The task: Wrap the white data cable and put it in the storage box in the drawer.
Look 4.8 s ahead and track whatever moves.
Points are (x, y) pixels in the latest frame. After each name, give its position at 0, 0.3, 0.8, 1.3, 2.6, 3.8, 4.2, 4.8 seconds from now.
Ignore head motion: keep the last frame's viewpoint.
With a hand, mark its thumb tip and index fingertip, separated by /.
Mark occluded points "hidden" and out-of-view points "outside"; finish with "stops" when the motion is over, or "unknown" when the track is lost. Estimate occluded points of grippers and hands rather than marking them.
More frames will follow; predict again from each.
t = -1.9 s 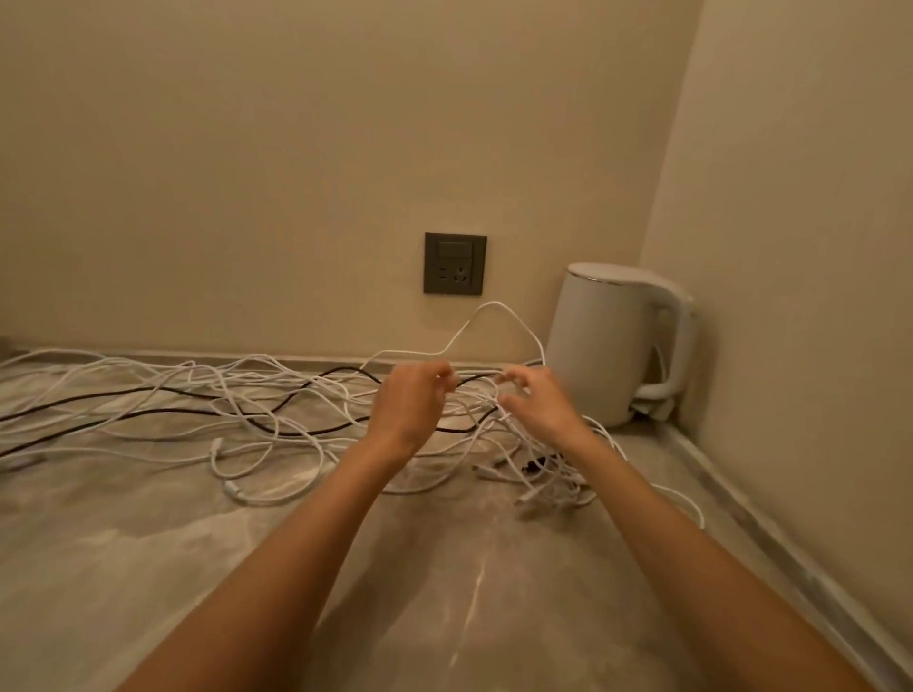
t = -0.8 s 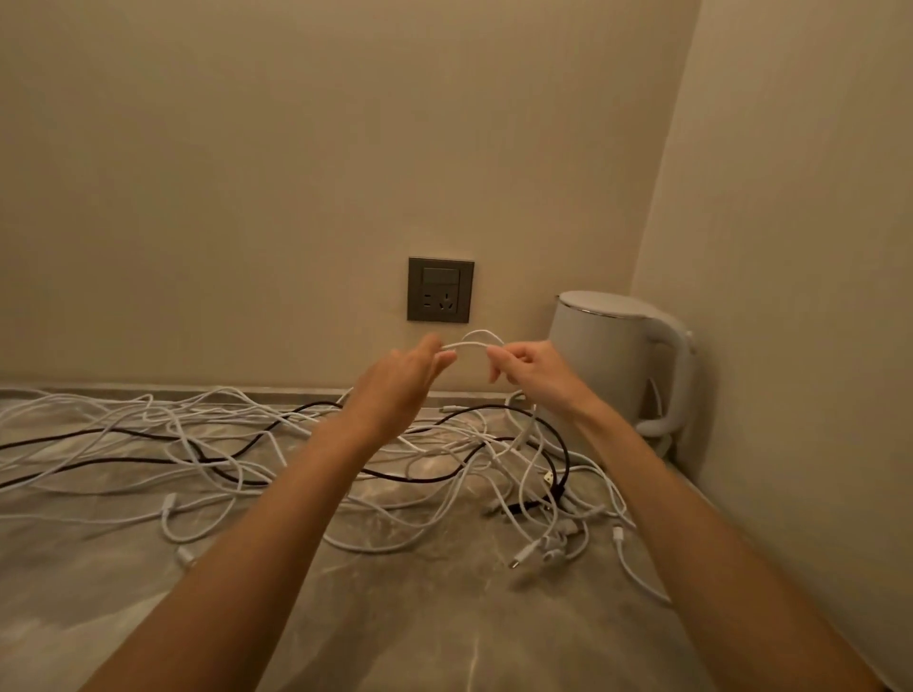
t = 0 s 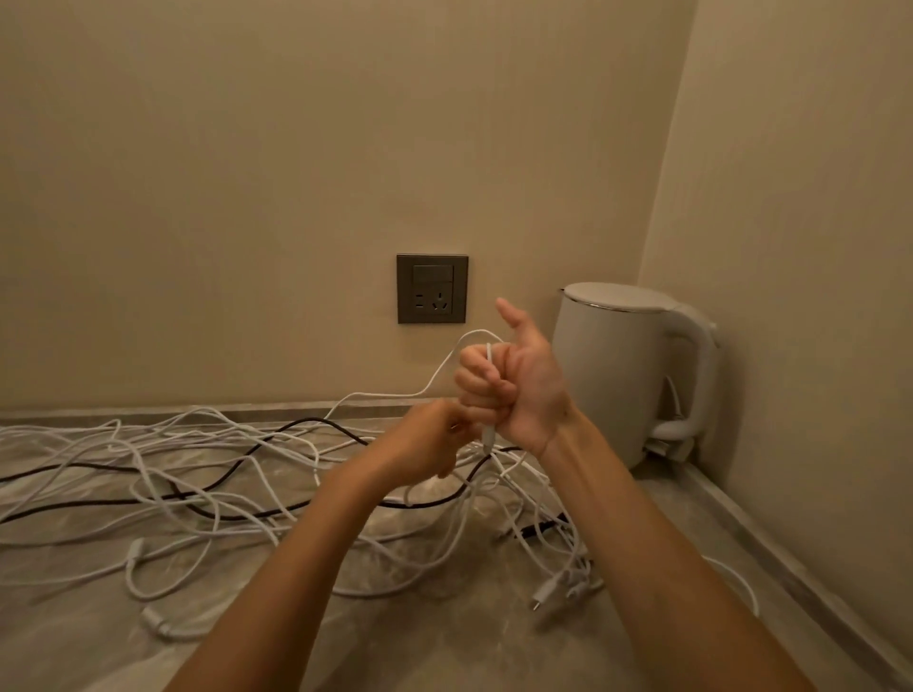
white data cable: (485, 407) (500, 410) (483, 402) (444, 379) (473, 386) (476, 385) (455, 407) (470, 372)
left hand: (479, 423)/(484, 443) (489, 432)/(486, 455) (465, 407)/(453, 433) (427, 318)/(422, 348) (433, 361)/(424, 382) (465, 431)/(452, 460) (445, 364)/(440, 390) (449, 349)/(467, 389)
right hand: (499, 300)/(498, 375) (524, 309)/(500, 362) (513, 308)/(480, 369) (460, 317)/(461, 422) (486, 314)/(464, 414) (492, 318)/(449, 394) (460, 326)/(461, 428) (489, 313)/(494, 395)

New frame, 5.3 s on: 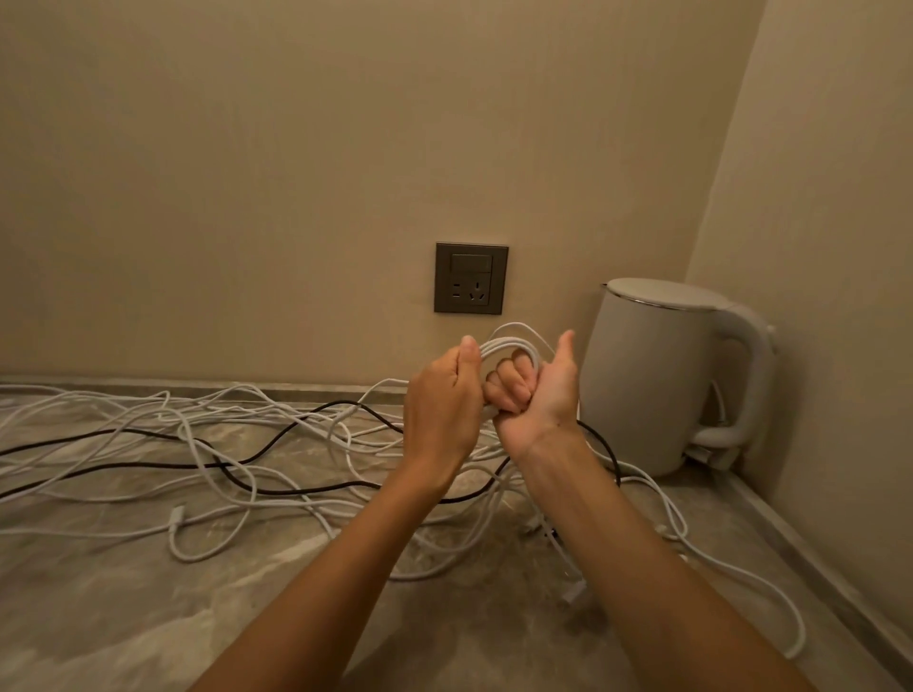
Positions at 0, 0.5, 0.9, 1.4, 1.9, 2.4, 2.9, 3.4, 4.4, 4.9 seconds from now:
white data cable: (506, 351) (466, 357) (446, 361) (438, 361) (498, 323) (497, 328) (470, 417) (503, 344) (500, 338) (481, 425)
left hand: (468, 333)/(479, 388) (440, 306)/(443, 353) (439, 305)/(423, 350) (435, 307)/(410, 321) (475, 352)/(490, 366) (475, 354)/(484, 381) (441, 355)/(430, 372) (495, 330)/(505, 367) (464, 383)/(465, 407) (467, 366)/(457, 366)
right hand: (566, 324)/(533, 382) (496, 320)/(463, 360) (467, 333)/(460, 364) (467, 333)/(456, 366) (539, 307)/(525, 323) (530, 310)/(537, 325) (464, 375)/(476, 396) (527, 321)/(506, 343) (527, 310)/(541, 329) (482, 384)/(486, 412)

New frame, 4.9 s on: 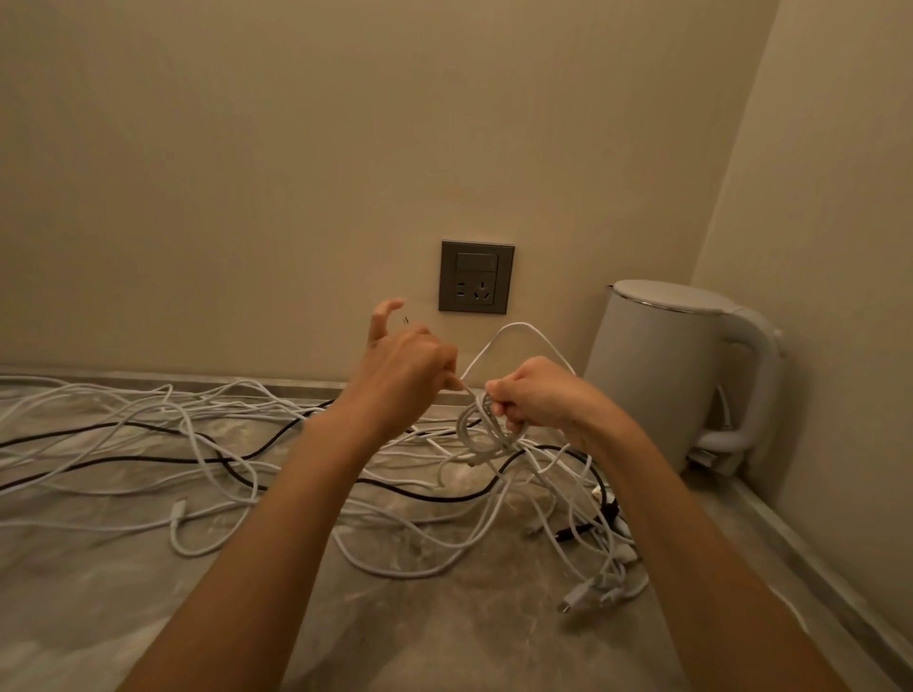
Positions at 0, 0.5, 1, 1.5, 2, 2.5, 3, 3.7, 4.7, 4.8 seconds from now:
white data cable: (485, 425) (510, 334) (514, 306) (527, 298) (540, 302) (524, 325) (503, 327) (481, 343) (493, 343) (490, 346)
left hand: (472, 366)/(462, 365) (501, 336)/(513, 339) (502, 329)/(508, 342) (537, 326)/(519, 328) (551, 343)/(537, 316) (533, 371)/(531, 326) (504, 333)/(488, 334) (462, 346)/(471, 340) (492, 362)/(485, 358) (490, 366)/(478, 366)
right hand: (487, 384)/(491, 412) (529, 316)/(509, 340) (543, 279)/(525, 306) (555, 270)/(543, 302) (563, 274)/(552, 288) (523, 322)/(502, 319) (496, 353)/(480, 344) (482, 383)/(471, 376) (499, 341)/(489, 380) (496, 339)/(487, 380)

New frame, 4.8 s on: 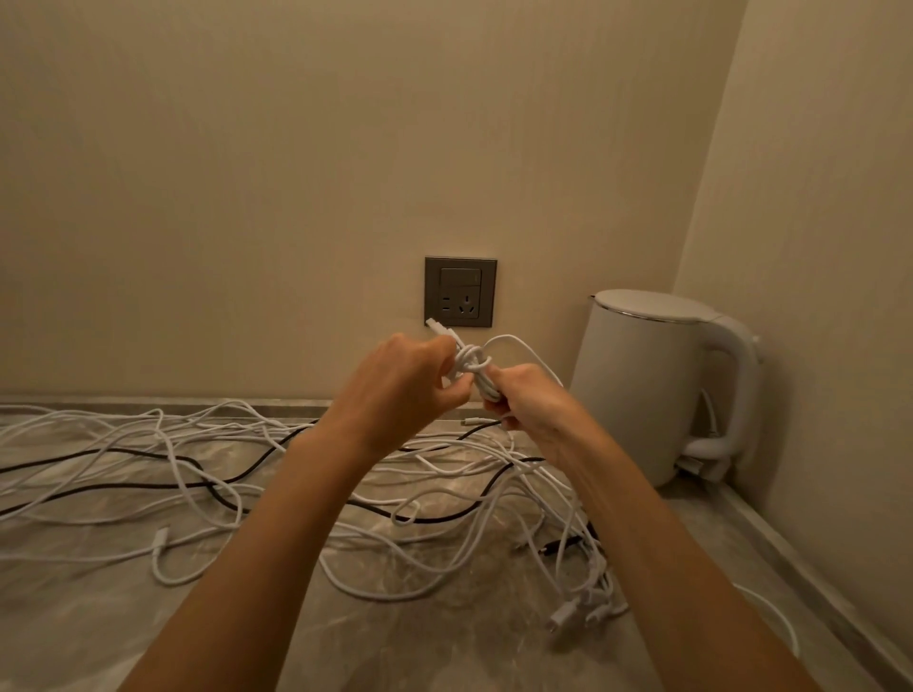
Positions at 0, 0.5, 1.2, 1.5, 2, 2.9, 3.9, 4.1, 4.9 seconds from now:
white data cable: (471, 361) (469, 342) (454, 344) (459, 351) (284, 440) hidden hidden hidden hidden
left hand: (471, 381)/(459, 381) (468, 366)/(452, 365) (435, 350)/(434, 346) (443, 344)/(434, 344) (265, 407)/(272, 406) unknown
right hand: (477, 353)/(469, 395) (486, 336)/(468, 371) (468, 352)/(455, 369) (473, 353)/(466, 365) (321, 437)/(323, 441) unknown

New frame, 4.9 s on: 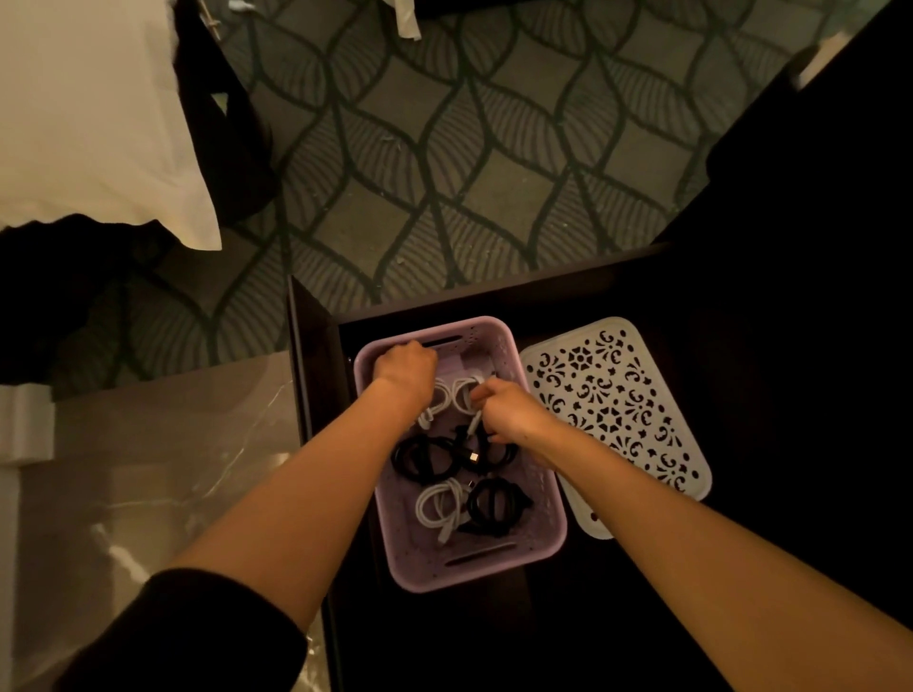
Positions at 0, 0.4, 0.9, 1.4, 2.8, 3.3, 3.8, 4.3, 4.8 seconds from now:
white data cable: (451, 398) (453, 398) (439, 411) (481, 427) hidden hidden hidden hidden hidden
left hand: (414, 370)/(420, 350) (419, 379)/(423, 361) (425, 377)/(415, 369) (567, 284)/(565, 295) unknown
right hand: (490, 413)/(468, 399) (493, 413)/(470, 402) (493, 416)/(460, 406) (616, 319)/(602, 346) unknown

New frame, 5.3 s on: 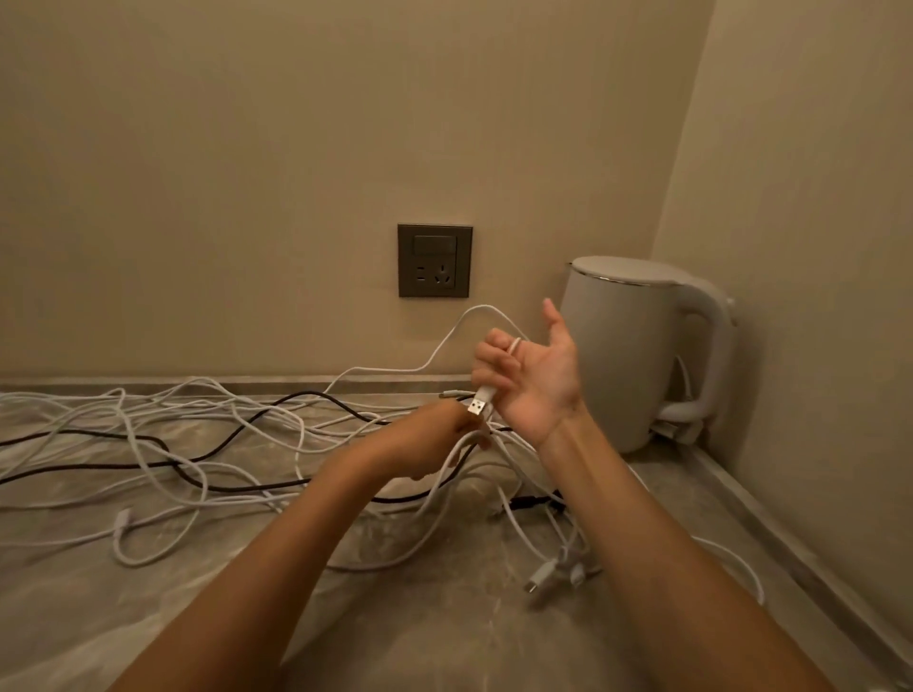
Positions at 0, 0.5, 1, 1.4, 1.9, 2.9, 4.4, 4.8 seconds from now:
white data cable: (492, 392) (493, 373) (475, 358) (504, 357) (494, 361) (497, 340) (493, 348) (503, 361)
left hand: (473, 434)/(487, 450) (481, 366)/(465, 391) (448, 324)/(442, 354) (469, 390)/(480, 419) (478, 384)/(460, 420) (459, 362)/(466, 393) (470, 334)/(477, 364) (482, 398)/(479, 404)
right hand: (542, 299)/(508, 346) (524, 299)/(464, 374) (507, 282)/(487, 379) (564, 286)/(502, 320) (526, 293)/(464, 355) (534, 275)/(516, 355) (525, 274)/(510, 368) (567, 291)/(531, 320)

